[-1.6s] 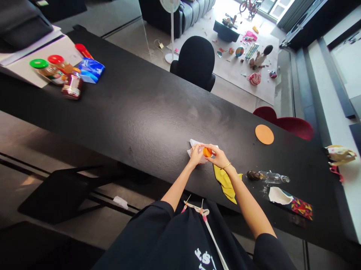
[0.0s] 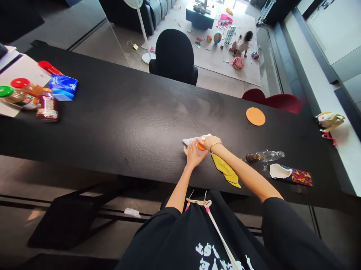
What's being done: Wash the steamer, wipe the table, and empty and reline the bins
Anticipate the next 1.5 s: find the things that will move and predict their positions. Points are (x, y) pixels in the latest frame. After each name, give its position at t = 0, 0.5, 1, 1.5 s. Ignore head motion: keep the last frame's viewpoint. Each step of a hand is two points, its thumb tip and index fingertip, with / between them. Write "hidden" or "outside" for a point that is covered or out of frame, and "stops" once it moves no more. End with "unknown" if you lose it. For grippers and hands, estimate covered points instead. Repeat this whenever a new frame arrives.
white plastic bag: (193, 143) (197, 141) (198, 148) (206, 144)
left hand: (207, 153)/(197, 140) (204, 153)/(196, 140) (192, 141)/(190, 144) (209, 138)/(210, 141)
right hand: (198, 141)/(205, 143) (198, 147)/(203, 143) (202, 150)/(202, 140) (201, 147)/(202, 139)

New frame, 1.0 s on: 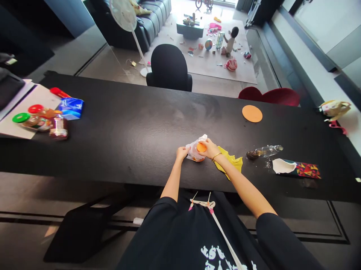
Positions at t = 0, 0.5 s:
white plastic bag: (195, 150) (202, 146)
left hand: (189, 144)/(188, 147) (202, 139)/(204, 142)

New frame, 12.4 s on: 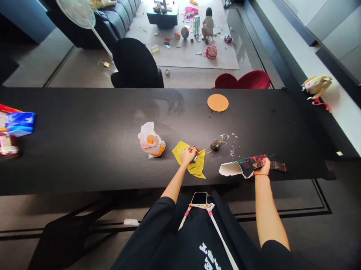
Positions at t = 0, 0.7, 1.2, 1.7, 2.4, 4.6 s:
colorful patterned carton: hidden (239, 166) (233, 163) (205, 169) (189, 152) (199, 125)
small colorful packets: (194, 152) (184, 155) (131, 166) (130, 169) stops
left hand: (194, 151)/(191, 149) (185, 160)/(180, 152) (138, 167)/(126, 163) unknown

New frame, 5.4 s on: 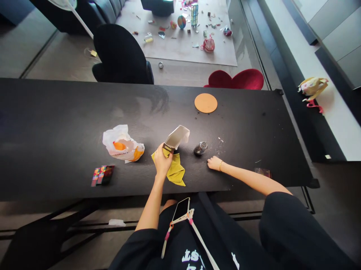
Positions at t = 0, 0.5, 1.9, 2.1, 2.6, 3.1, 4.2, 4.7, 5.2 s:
colorful patterned carton: (177, 139) (176, 145) (171, 163) (171, 174) (173, 177) (172, 176) (171, 176) (186, 181) (184, 180)
left hand: (170, 152)/(165, 145) (168, 157)/(164, 147) (161, 166)/(165, 161) (163, 168)/(167, 166) (160, 166)/(168, 166) (161, 168)/(170, 167) (165, 174)/(171, 168) (176, 188)/(188, 179) (174, 186)/(180, 173)
right hand: (208, 164)/(209, 166) (202, 160)/(200, 159) (171, 168)/(169, 166) (175, 168)/(170, 169) (181, 170)/(173, 175) (176, 174)/(177, 169) (181, 174)/(179, 173) (184, 178)/(186, 174) (184, 180)/(186, 176)

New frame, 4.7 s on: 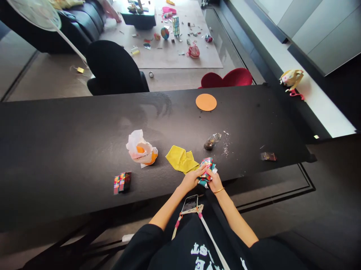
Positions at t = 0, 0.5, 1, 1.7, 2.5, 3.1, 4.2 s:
white plastic bag: (141, 149) (141, 149) (141, 149) (141, 149) (140, 151) (144, 145) outside
colorful patterned carton: (207, 171) (205, 171) (202, 175) (218, 166) (142, 138) (131, 138) outside
left hand: (199, 180)/(209, 169) (197, 178)/(199, 166) (190, 192)/(199, 173) (217, 175)/(214, 176) (132, 139)/(129, 134) (142, 154)/(141, 136) outside
right hand: (206, 169)/(205, 166) (206, 170)/(206, 167) (203, 173)/(201, 170) (219, 160)/(217, 166) (140, 125)/(137, 138) (129, 124)/(124, 139) outside

